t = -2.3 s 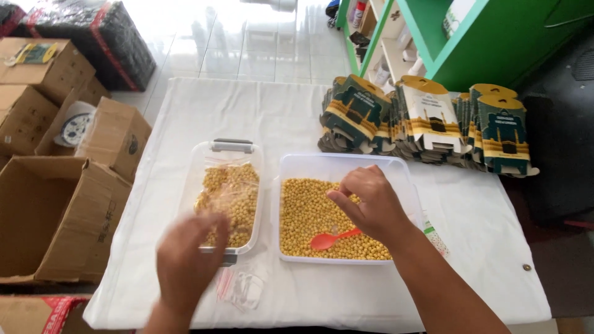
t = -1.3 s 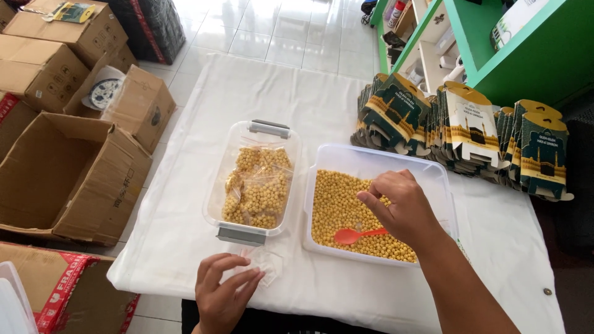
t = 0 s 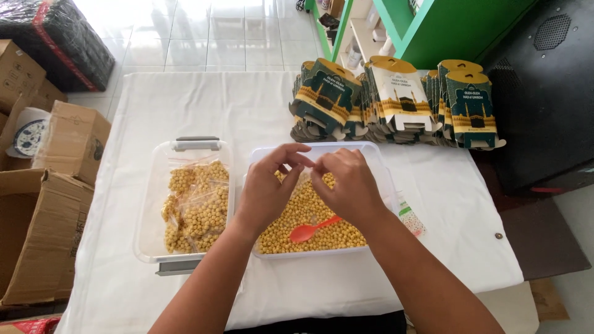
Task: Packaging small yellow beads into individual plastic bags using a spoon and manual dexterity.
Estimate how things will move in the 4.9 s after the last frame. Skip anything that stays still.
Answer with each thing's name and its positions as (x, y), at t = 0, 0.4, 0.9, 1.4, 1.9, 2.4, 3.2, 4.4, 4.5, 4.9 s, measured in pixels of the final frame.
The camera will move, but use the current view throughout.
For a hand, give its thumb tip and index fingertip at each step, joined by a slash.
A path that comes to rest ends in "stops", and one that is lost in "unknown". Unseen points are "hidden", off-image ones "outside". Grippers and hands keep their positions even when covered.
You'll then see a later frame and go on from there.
small clear zip bag: (308, 164) (309, 162) (319, 152) (310, 160) (310, 168) (312, 175) (315, 171) (309, 178) (309, 175) (305, 170)
left hand: (302, 169)/(311, 149) (305, 170)/(302, 158) (311, 167)/(312, 165) (312, 171)/(311, 170) (311, 176)/(304, 181) (308, 177)/(299, 184) (320, 185)/(321, 157) (321, 179)/(317, 159) (321, 179)/(317, 158) (316, 177)/(312, 158)
right hand: (310, 171)/(316, 176) (315, 168)/(323, 174) (307, 171)/(313, 175) (308, 171)/(314, 178) (310, 174)/(318, 185) (317, 171)/(328, 180) (315, 169)/(323, 178) (318, 170)/(321, 168) (317, 169)/(318, 169) (331, 169)/(326, 174)

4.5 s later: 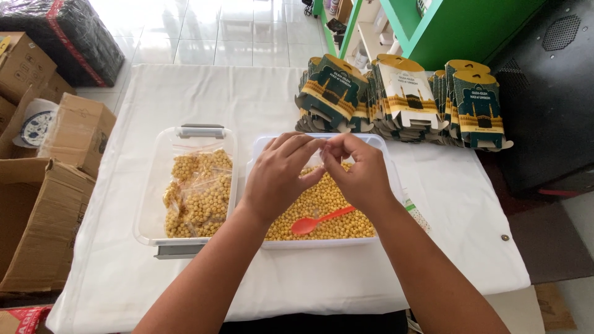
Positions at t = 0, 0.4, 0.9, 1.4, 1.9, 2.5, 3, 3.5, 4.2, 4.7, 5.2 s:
orange plastic spoon: (316, 221) (316, 221) (304, 215) (316, 230) (335, 196) (350, 160) (317, 171) (323, 166) (331, 163) (297, 216) (306, 234)
small clear zip bag: (314, 161) (309, 156) (301, 156) (302, 159) (306, 162) (311, 171) (313, 175) (310, 173) (310, 173) (304, 159) (304, 162)
left hand: (326, 164)/(323, 143) (321, 163)/(317, 143) (317, 156)/(312, 145) (311, 164)/(312, 143) (313, 168)/(314, 148) (322, 179)/(319, 159) (325, 185)/(319, 162) (326, 180)/(319, 159) (322, 176)/(322, 161) (315, 162)/(310, 140) (314, 167)/(312, 142)
right hand: (322, 154)/(323, 155) (336, 156)/(331, 162) (325, 217)/(323, 214) (334, 220)/(327, 230) (350, 188)/(343, 190) (369, 149)/(365, 151) (334, 158)/(344, 170) (340, 154)/(348, 164) (348, 153)/(354, 164) (321, 211)/(317, 211) (329, 228)/(325, 232)

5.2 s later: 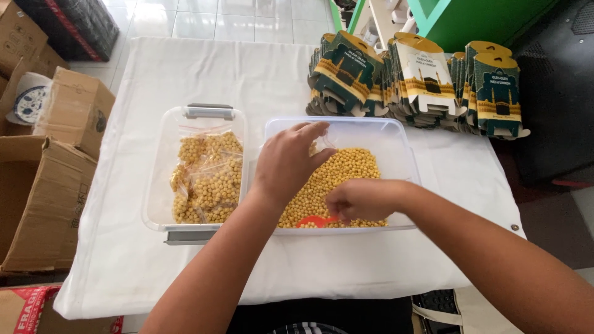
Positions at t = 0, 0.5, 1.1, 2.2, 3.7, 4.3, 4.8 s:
orange plastic spoon: (318, 221) (362, 157) (363, 136) (300, 216) (355, 164) (339, 211) (369, 142)
small clear zip bag: (319, 146) (322, 153) (325, 154) (322, 135) (323, 150) (321, 152) (326, 155)
left hand: (329, 152)/(329, 125) (337, 162)/(330, 134) (332, 161)/(333, 141) (332, 141)/(326, 109) (338, 153)/(324, 134) (335, 155)/(326, 133) (336, 160)/(332, 142)
right hand: (341, 214)/(337, 219) (397, 155)/(392, 166) (389, 141)/(388, 154) (314, 207)/(311, 210) (386, 152)/(381, 164) (358, 200)/(351, 204) (395, 138)/(392, 148)

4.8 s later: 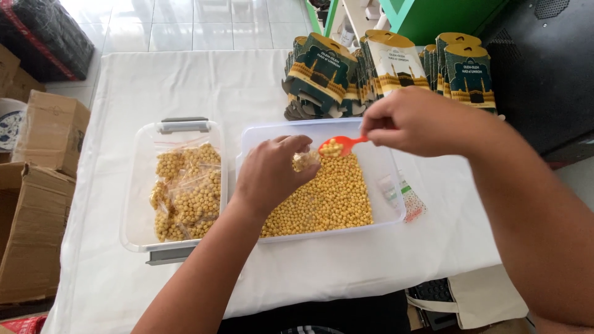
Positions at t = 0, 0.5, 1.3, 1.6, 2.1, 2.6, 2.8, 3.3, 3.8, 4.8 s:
orange plastic spoon: (343, 145) (336, 136) (316, 211) stops
small clear zip bag: (304, 161) (296, 157) (309, 145) (313, 142) (313, 146) (317, 151) (316, 153) (316, 157) (310, 152) hidden
left hand: (314, 164)/(309, 147) (314, 161)/(301, 140) (324, 152)/(303, 138) (310, 143)/(304, 140) (306, 139)/(306, 137) (310, 140)/(310, 140) (312, 141)/(312, 141) (315, 145)/(314, 144) (304, 139)/(302, 137) (157, 155)/(154, 141)
right hand: (369, 139)/(368, 148) (355, 128)/(364, 138) (301, 162)/(316, 161) (307, 157)/(319, 151) (323, 135)/(324, 134) (323, 138)/(323, 139) (319, 142)/(320, 138) (317, 144)/(318, 143) (319, 142)/(320, 142) (307, 153)/(321, 158)

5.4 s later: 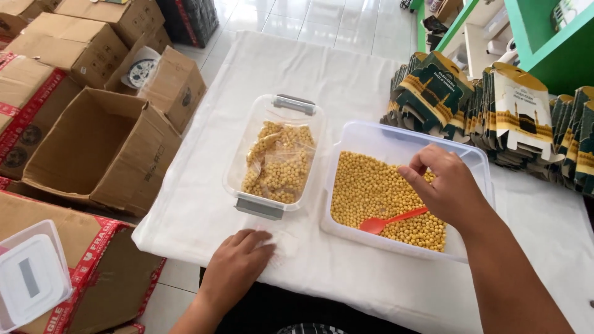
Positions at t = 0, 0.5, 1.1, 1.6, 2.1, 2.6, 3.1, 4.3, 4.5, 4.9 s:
small clear zip bag: (277, 245) (277, 221) (410, 142) (412, 144) (423, 157) (416, 153) (431, 163) (413, 160) (413, 161) (422, 163)
left hand: (269, 252)/(271, 249) (269, 219)/(270, 216) (409, 142)/(409, 144) (398, 147)/(404, 128) (416, 169)/(415, 160) (412, 154)/(420, 145) (422, 186)/(424, 168) (410, 167)/(408, 169) (409, 165)/(408, 169) (420, 172)/(415, 169)
right hand: (402, 167)/(415, 179) (406, 163)/(418, 174) (388, 179)/(410, 157) (421, 157)/(434, 147) (416, 159)/(437, 152) (413, 160)/(414, 161) (416, 169)/(419, 182) (410, 172)/(407, 182) (415, 171)/(407, 178) (414, 170)/(410, 176)

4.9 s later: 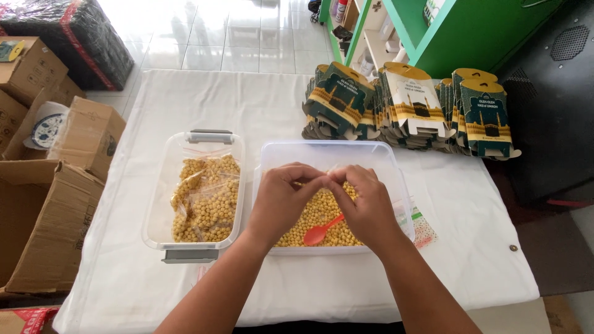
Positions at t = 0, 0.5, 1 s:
small clear zip bag: (330, 172) (324, 184) (325, 181)
left hand: (330, 181)/(327, 179) (321, 184)/(321, 190) (320, 182)/(316, 190)

